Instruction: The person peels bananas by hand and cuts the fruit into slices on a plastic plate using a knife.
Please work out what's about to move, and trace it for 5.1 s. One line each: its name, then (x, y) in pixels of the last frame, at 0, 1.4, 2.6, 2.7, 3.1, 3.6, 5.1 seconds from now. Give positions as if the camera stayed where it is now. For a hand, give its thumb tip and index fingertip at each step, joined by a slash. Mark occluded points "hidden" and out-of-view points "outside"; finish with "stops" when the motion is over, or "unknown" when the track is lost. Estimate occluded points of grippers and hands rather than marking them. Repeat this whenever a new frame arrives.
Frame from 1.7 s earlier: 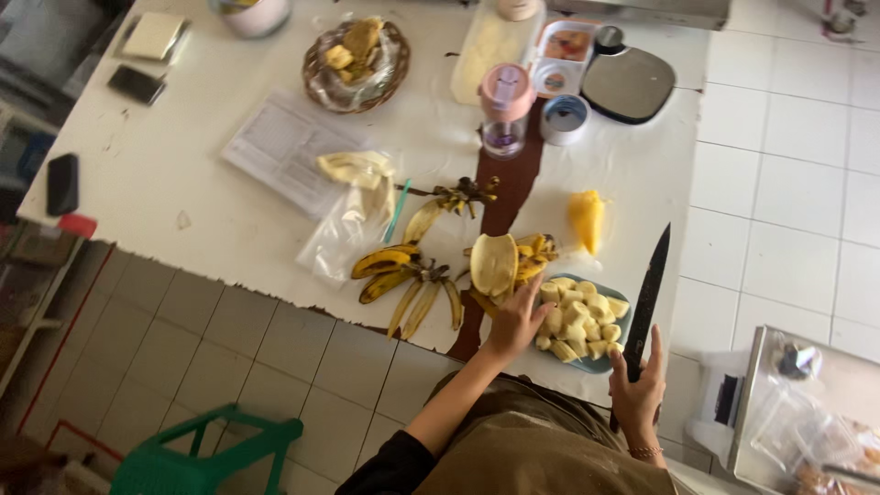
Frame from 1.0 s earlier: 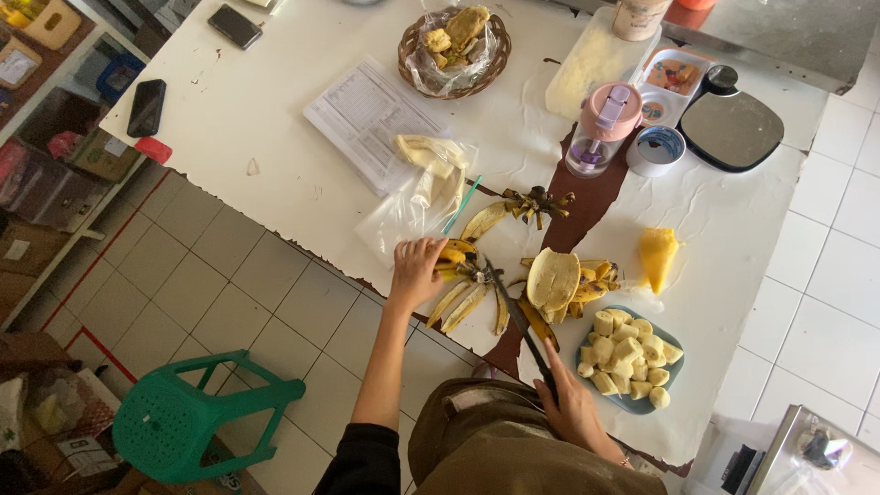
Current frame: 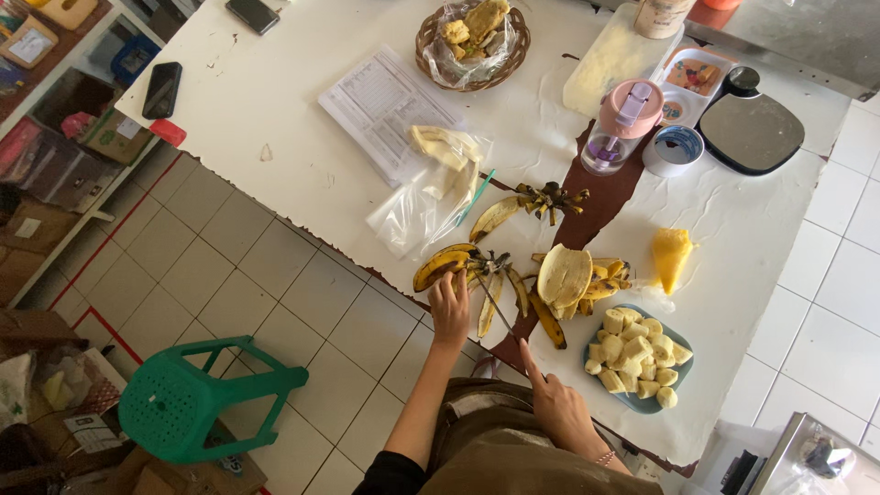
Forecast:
long black knife: (506, 323) (495, 312) (521, 340) (568, 369) (620, 264) (622, 277) (655, 329)
yellow banana: (451, 282) (452, 275) (441, 294) (454, 287) (609, 282) (620, 290) (518, 241)
left hand: (471, 289)/(461, 270) (466, 289)/(454, 271) (451, 286)/(431, 270) (448, 276)/(446, 272) (618, 299)/(606, 269) (627, 312)/(624, 282) (479, 234)/(511, 215)
right hand: (543, 391)/(528, 344) (529, 372)/(513, 323) (547, 384)/(554, 342) (569, 396)/(584, 360) (645, 327)/(637, 290) (641, 333)/(640, 290) (667, 338)/(649, 366)

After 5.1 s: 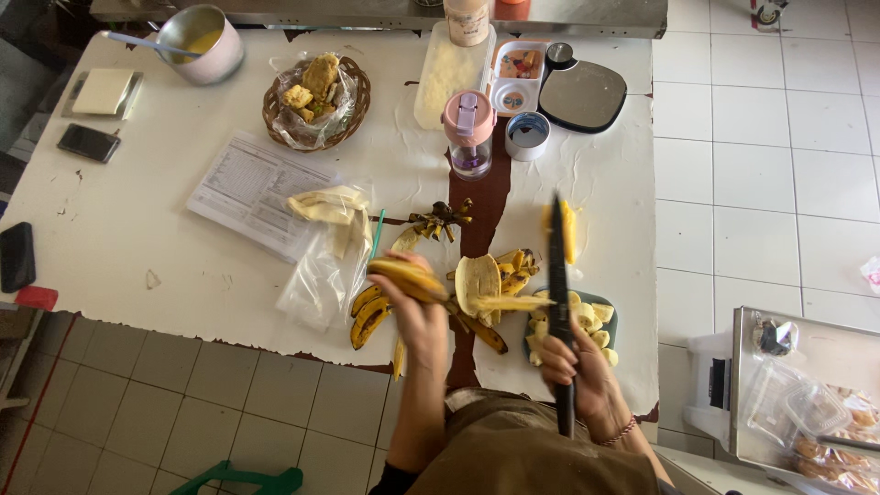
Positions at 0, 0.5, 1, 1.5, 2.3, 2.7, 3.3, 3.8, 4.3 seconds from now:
long black knife: (560, 309) (523, 301) (498, 315) (481, 297) (502, 292) (503, 296) (515, 299) (490, 290) (528, 288)
yellow banana: (408, 279) (442, 280) (458, 283) (466, 283) (470, 288) (471, 293) (455, 279) (461, 280) (475, 288)
narrow banana peel strip: (513, 302) (493, 291) hidden hidden hidden hidden hidden hidden hidden
left hand: (372, 285)/(398, 255) (418, 270)/(437, 262) (452, 275)/(458, 266) (463, 278)/(469, 265) (454, 283)/(469, 275) (480, 302)/(476, 285) (460, 279)/(458, 274) (469, 279)/(470, 276) (477, 285)/(475, 274)
right hand: (572, 313)/(566, 345) (519, 275)/(516, 300) (504, 293)/(496, 270) (494, 304)/(481, 274) (519, 297)/(514, 323) (520, 299)/(516, 325) (531, 310)/(512, 290) (506, 320)/(503, 287) (541, 301)/(526, 280)

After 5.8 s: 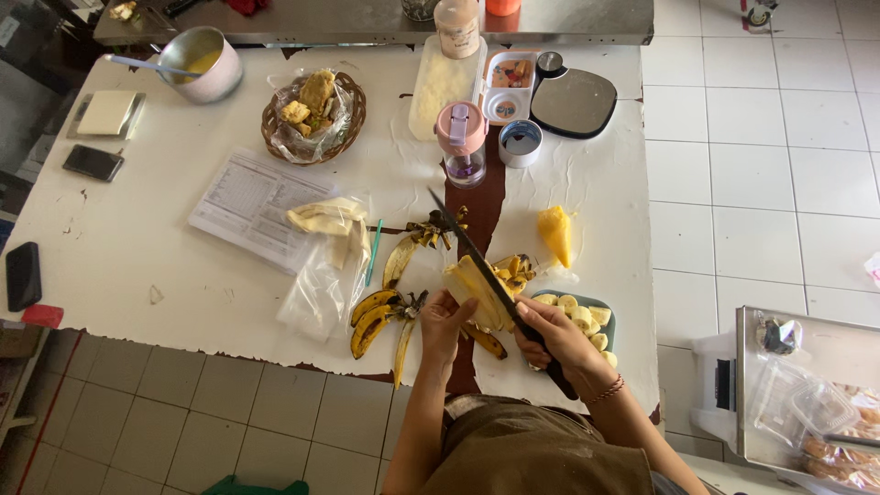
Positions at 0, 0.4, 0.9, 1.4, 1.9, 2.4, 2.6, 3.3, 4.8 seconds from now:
long black knife: (502, 294) (508, 291) (495, 293) (504, 294) (588, 304) (576, 335) (574, 336) (564, 339) (562, 341)
yellow banana: (465, 293) (452, 305) (444, 317) (431, 334) (506, 312) (551, 323) (550, 322) (543, 324) (553, 325)
wide opened banana peel: (485, 289) (482, 291) (475, 300) (469, 287) (458, 281) stops
left hand: (473, 298)/(469, 287) (455, 311)/(459, 294) (449, 315)/(452, 302) (433, 328)/(443, 313) (512, 311)/(517, 301) (560, 321)/(569, 320) (560, 318)/(571, 322) (544, 324)/(551, 317) (551, 330)/(560, 317)
right hand: (521, 307)/(497, 303) (528, 297)/(528, 321) (516, 303)/(510, 323) (509, 289)/(515, 316) (580, 367)/(599, 334) (593, 402)/(604, 361) (591, 399)/(600, 360) (579, 392)/(588, 352) (578, 392)/(591, 352)

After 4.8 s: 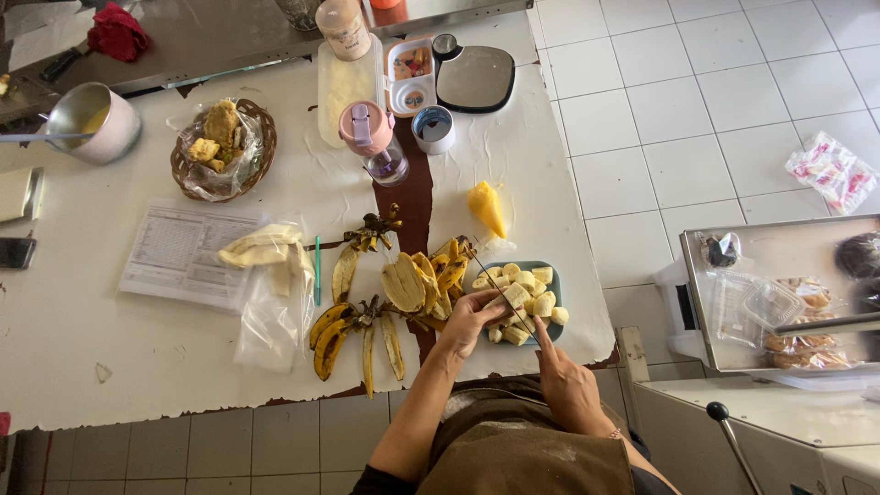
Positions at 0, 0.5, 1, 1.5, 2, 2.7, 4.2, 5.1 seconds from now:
long black knife: (517, 313) (518, 305) (523, 304) (530, 302) (502, 309) (509, 301) (482, 335) (391, 363)
yellow banana: (505, 301) (459, 298) (469, 295) (485, 303) (502, 302) (482, 294) hidden hidden
left hand: (504, 307)/(510, 291) (471, 298)/(470, 283) (471, 302)/(467, 283) (486, 310)/(483, 292) (499, 310)/(500, 293) (478, 306)/(474, 290) (337, 356)/(309, 342) (342, 357)/(332, 334)
right hand: (542, 358)/(545, 317) (543, 353)/(546, 314) (549, 355)/(550, 318) (554, 352)/(557, 310) (523, 353)/(524, 315) (526, 344)/(526, 309) (499, 364)/(494, 318) (430, 398)/(415, 366)

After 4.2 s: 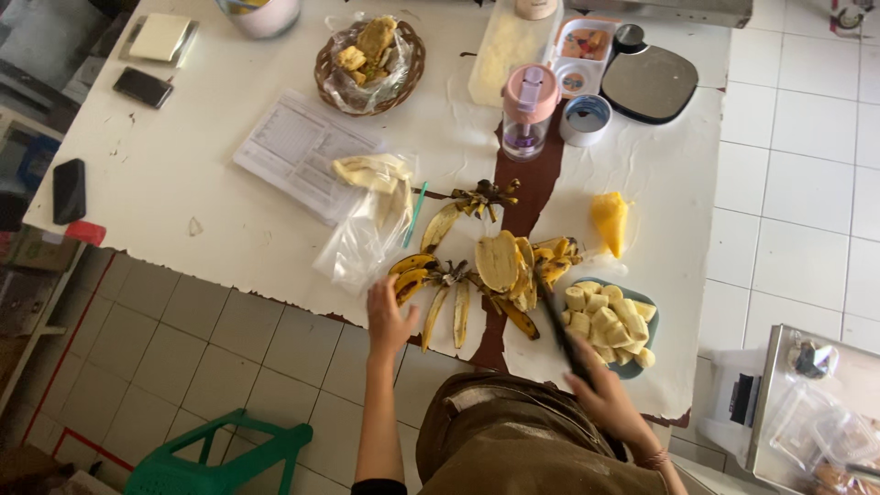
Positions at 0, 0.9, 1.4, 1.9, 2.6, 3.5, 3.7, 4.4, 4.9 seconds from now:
long black knife: (564, 340) (457, 326) (459, 329) (443, 304) (427, 280) (436, 287) (432, 288) (498, 280) (553, 277)
yellow banana: (408, 285) (401, 281) (401, 283) (404, 283) (402, 284) (328, 270) (238, 253) (492, 270) (540, 282)
left hand: (409, 297)/(392, 274) (410, 300)/(409, 274) (418, 296)/(410, 277) (418, 299)/(411, 282) (423, 293)/(406, 277) (330, 275)/(319, 264) (254, 296)/(232, 271) (480, 265)/(483, 236) (532, 267)/(543, 254)
right hand: (573, 374)/(581, 328) (484, 374)/(480, 338) (487, 370)/(490, 355) (462, 340)/(464, 334) (449, 322)/(454, 316) (458, 327)/(464, 323) (451, 322)/(458, 324) (530, 328)/(537, 276) (564, 324)/(564, 279)

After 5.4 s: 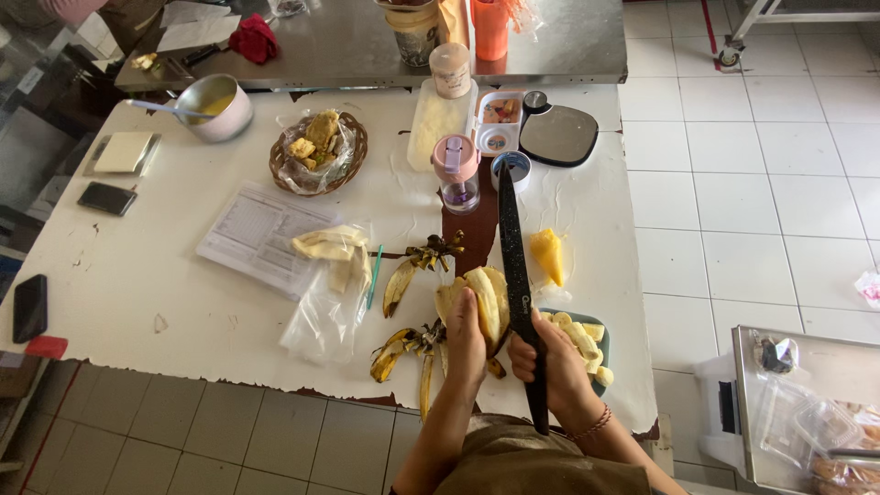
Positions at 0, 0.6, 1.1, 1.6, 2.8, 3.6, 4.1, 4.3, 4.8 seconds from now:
long black knife: (520, 298) (565, 287) (483, 297) (481, 291) (546, 292) (490, 319) (488, 323) (481, 320) (492, 294)
yellow banana: (484, 307) (479, 300) (475, 292) (473, 291) (473, 308) (457, 312) (462, 321) (454, 333) (423, 361)
wide opened banana peel: hidden hidden hidden hidden (500, 285) (465, 285) (471, 293) stops
left hand: (467, 291)/(491, 288) (474, 281)/(486, 280) (468, 278)/(491, 286) (469, 283)/(480, 288) (471, 306)/(477, 296) (456, 309)/(445, 301) (449, 312)/(465, 309) (459, 323)/(472, 313) (429, 369)/(433, 344)
right hand: (541, 311)/(533, 337) (569, 297)/(540, 291) (512, 337)/(514, 293) (512, 333)/(511, 299) (561, 304)/(550, 318) (503, 337)/(495, 316) (505, 340)/(495, 319) (498, 347)/(483, 325) (509, 312)/(490, 301)

